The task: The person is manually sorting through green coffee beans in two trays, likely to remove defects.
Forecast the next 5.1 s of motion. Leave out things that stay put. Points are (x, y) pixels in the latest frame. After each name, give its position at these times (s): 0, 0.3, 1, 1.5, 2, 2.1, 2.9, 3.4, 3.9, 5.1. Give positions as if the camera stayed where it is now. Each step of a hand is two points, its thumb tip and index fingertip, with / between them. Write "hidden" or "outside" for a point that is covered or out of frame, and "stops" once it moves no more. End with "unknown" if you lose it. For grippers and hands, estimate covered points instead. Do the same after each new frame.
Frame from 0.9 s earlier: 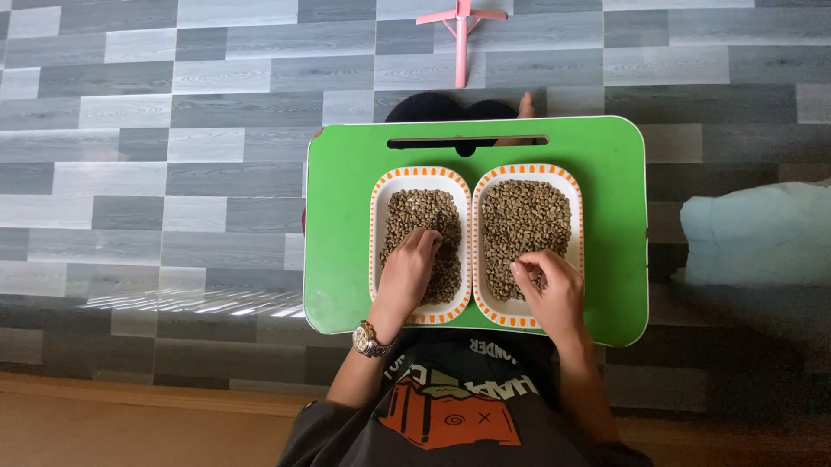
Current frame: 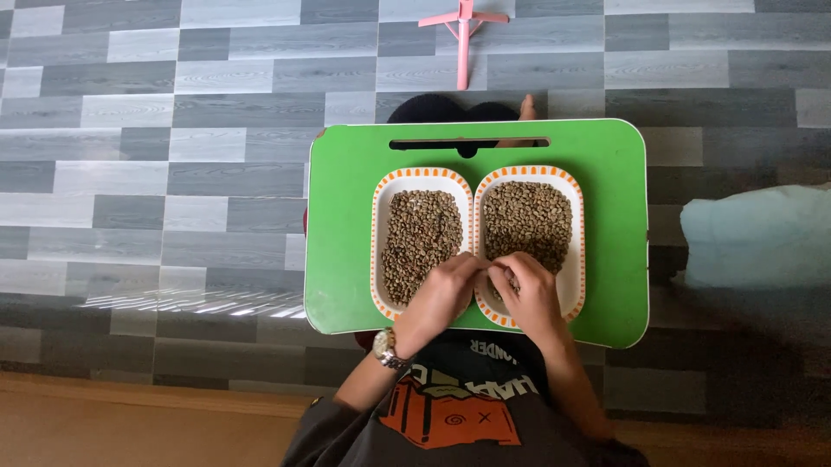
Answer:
left hand: (482, 273)/(490, 271) (501, 270)/(504, 267) (505, 259)/(508, 257) (503, 258)/(506, 258) (504, 256)/(510, 252) (506, 254)/(513, 250) (502, 254)/(514, 241) (503, 254)/(518, 236) (503, 254)/(514, 238) (504, 277)/(512, 241)
right hand: (493, 265)/(494, 270) (512, 263)/(509, 266) (508, 258)/(519, 247) (508, 253)/(513, 248) (518, 251)/(518, 246) (520, 249)/(521, 244) (516, 249)/(517, 244) (519, 246)/(521, 245) (510, 253)/(514, 250) (513, 260)/(513, 256)

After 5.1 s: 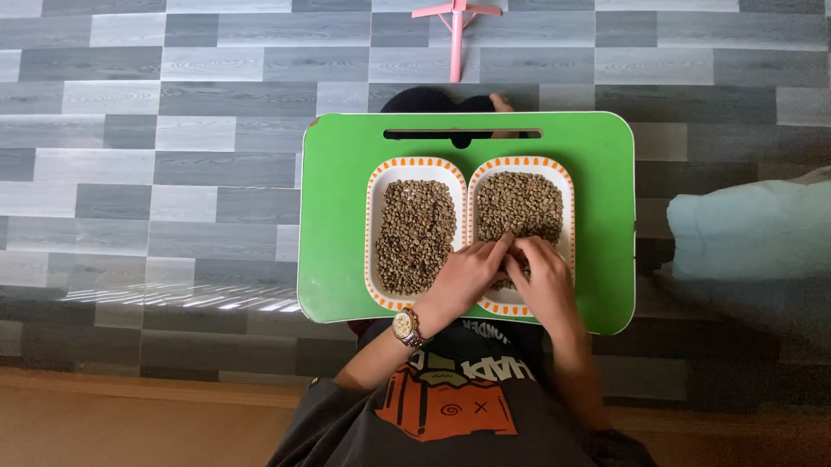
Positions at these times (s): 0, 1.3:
left hand: (501, 270)/(509, 235) (445, 241)/(440, 233)

